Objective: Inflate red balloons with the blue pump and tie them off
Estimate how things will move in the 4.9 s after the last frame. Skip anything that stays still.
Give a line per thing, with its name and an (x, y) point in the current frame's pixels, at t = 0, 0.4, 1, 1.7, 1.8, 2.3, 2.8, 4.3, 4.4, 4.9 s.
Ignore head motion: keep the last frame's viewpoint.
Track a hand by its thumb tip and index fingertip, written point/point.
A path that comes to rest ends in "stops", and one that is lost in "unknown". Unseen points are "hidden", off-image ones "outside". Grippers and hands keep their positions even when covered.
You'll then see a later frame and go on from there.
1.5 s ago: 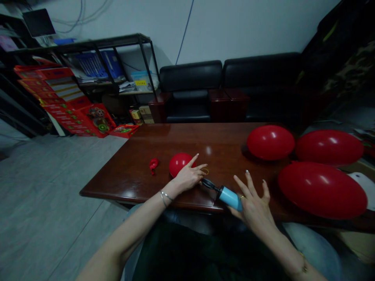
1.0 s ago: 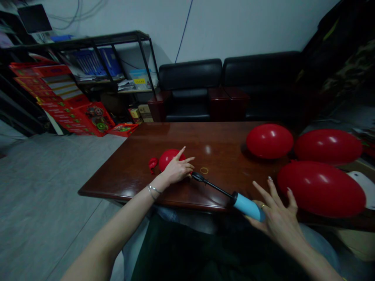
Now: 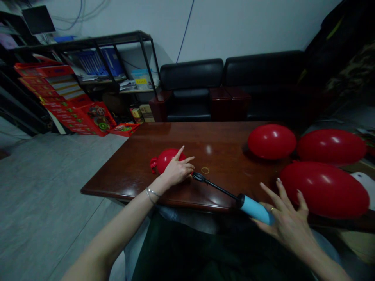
red balloon: (169, 161) (177, 167) (171, 164) (174, 162) (174, 162) (176, 165) (171, 162) stops
blue hand pump: (249, 206) (229, 196) (251, 207) (245, 207) (251, 209) (229, 196) (250, 206) (230, 197) (235, 198) (236, 197)
left hand: (192, 171)/(193, 174) (202, 176)/(202, 180) (195, 175)/(195, 179) (199, 178)/(198, 180) (198, 177)/(197, 179) (203, 179)/(202, 180) (195, 174)/(196, 176) (199, 176)/(199, 178) (197, 174)/(197, 176) (200, 175)/(200, 178)
right hand: (255, 211)/(258, 205) (233, 200)/(239, 197) (256, 213)/(258, 206) (249, 213)/(253, 205) (255, 215)/(259, 206) (232, 199)/(237, 195) (257, 211)/(260, 204) (233, 202)/(237, 195) (241, 204)/(243, 197) (240, 201)/(243, 195)

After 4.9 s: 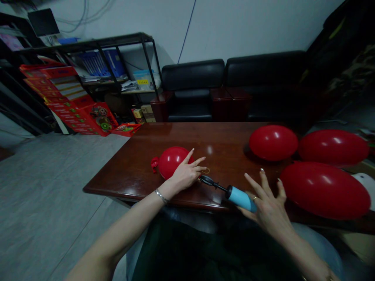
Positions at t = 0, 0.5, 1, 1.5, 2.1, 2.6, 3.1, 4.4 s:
right hand: (240, 201)/(244, 195) (241, 205)/(244, 196) (243, 201)/(246, 193) (238, 202)/(241, 194) (233, 198)/(237, 192) (245, 207)/(248, 198) (235, 197)/(239, 191) (239, 199)/(243, 191)

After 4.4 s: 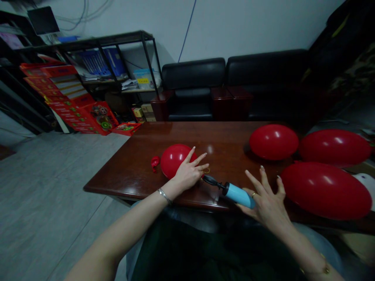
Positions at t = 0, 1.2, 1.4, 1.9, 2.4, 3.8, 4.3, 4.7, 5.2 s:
red balloon: (177, 160) (172, 158) (172, 160) (177, 158) (174, 155) (181, 156) (169, 155) (179, 152) (183, 154)
blue hand pump: (235, 194) (249, 199) (253, 199) (233, 191) (253, 196) (231, 192) (247, 198) (234, 192) (230, 195)
left hand: (202, 173)/(202, 175) (198, 170)/(197, 172) (199, 169)/(198, 171) (205, 171)/(206, 171) (199, 165)/(198, 167) (206, 171)/(208, 170) (194, 165)/(195, 166) (203, 169)/(205, 169) (204, 173)/(206, 173)
right hand: (238, 199)/(242, 190) (253, 206)/(257, 196) (257, 206)/(260, 196) (236, 196)/(241, 189) (257, 200)/(261, 195) (232, 196)/(239, 194) (251, 205)/(256, 195) (235, 195)/(240, 193) (231, 199)/(237, 193)

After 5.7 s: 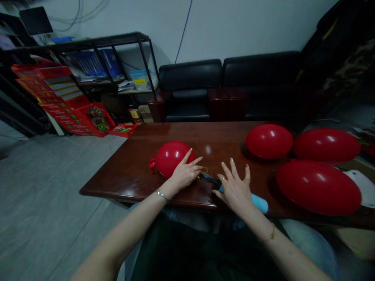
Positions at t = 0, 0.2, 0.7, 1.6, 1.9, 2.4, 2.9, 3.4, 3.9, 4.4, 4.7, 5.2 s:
red balloon: (174, 159) (177, 158) (176, 159) (177, 159) (178, 159) (181, 159) (177, 154) (159, 155) (141, 146) (124, 165) (124, 162) (137, 160)
blue hand pump: (243, 197) (247, 196) (246, 199) (253, 201) (253, 203) (260, 208) (265, 211) (244, 190) (195, 160) (177, 156) (173, 158) (177, 158)
left hand: (200, 172)/(202, 173) (200, 173)/(203, 173) (200, 173)/(200, 172) (201, 172)/(201, 172) (201, 173)/(202, 172) (200, 174)/(200, 173) (195, 169)/(196, 169) (181, 161)/(184, 160) (166, 155)/(169, 153) (145, 164)/(148, 160) (148, 166)/(152, 161) (158, 165)/(163, 161)
right hand: (214, 186)/(217, 176) (212, 181)/(213, 179) (212, 181)/(211, 181) (214, 182)/(214, 182) (214, 182)/(214, 182) (216, 185)/(217, 185) (220, 185)/(221, 186) (211, 178)/(210, 178) (183, 173)/(176, 169) (170, 173)/(168, 173) (171, 172)/(166, 172) (174, 175)/(166, 171)

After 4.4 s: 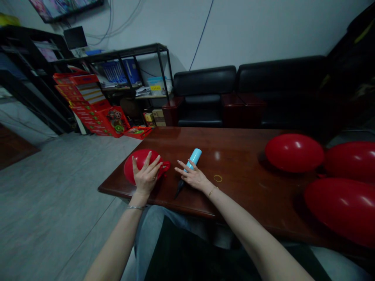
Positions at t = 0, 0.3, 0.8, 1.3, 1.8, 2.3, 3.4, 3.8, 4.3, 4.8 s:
red balloon: (142, 166) (142, 164) (154, 162) (166, 160) (187, 158) (218, 168) (251, 173) (252, 173) (254, 172) (257, 173)
blue hand pump: (192, 162) (188, 163) (192, 164) (194, 163) (198, 165) (204, 170) stops
yellow rubber band: (218, 178) (218, 178) (218, 178) (218, 178) hidden hidden hidden (233, 179) stops
left hand: (161, 167)/(164, 164) (164, 169)/(168, 165) (174, 169)/(178, 166) (187, 169)/(192, 165) (207, 168)/(212, 166) (224, 172)/(228, 169) (234, 176)/(236, 165) (231, 178)/(237, 174) (233, 179)/(231, 183) (236, 177)/(238, 175)
right hand: (183, 178)/(181, 177) (184, 177)/(179, 177) (188, 180)/(179, 175) (192, 180)/(185, 172) (208, 174)/(213, 157) (219, 173)/(224, 157) (238, 176)/(233, 176) stops

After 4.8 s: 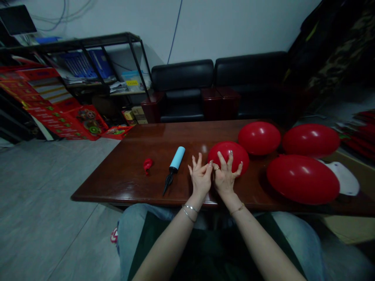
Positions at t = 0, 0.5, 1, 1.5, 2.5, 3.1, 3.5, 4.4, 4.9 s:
left hand: (211, 165)/(213, 163) (209, 172)/(217, 166) (207, 167)/(214, 165) (207, 168)/(210, 167) (212, 168)/(214, 164) (213, 174)/(217, 162) (210, 170)/(214, 156) (208, 168)/(211, 171) (209, 168)/(212, 171)

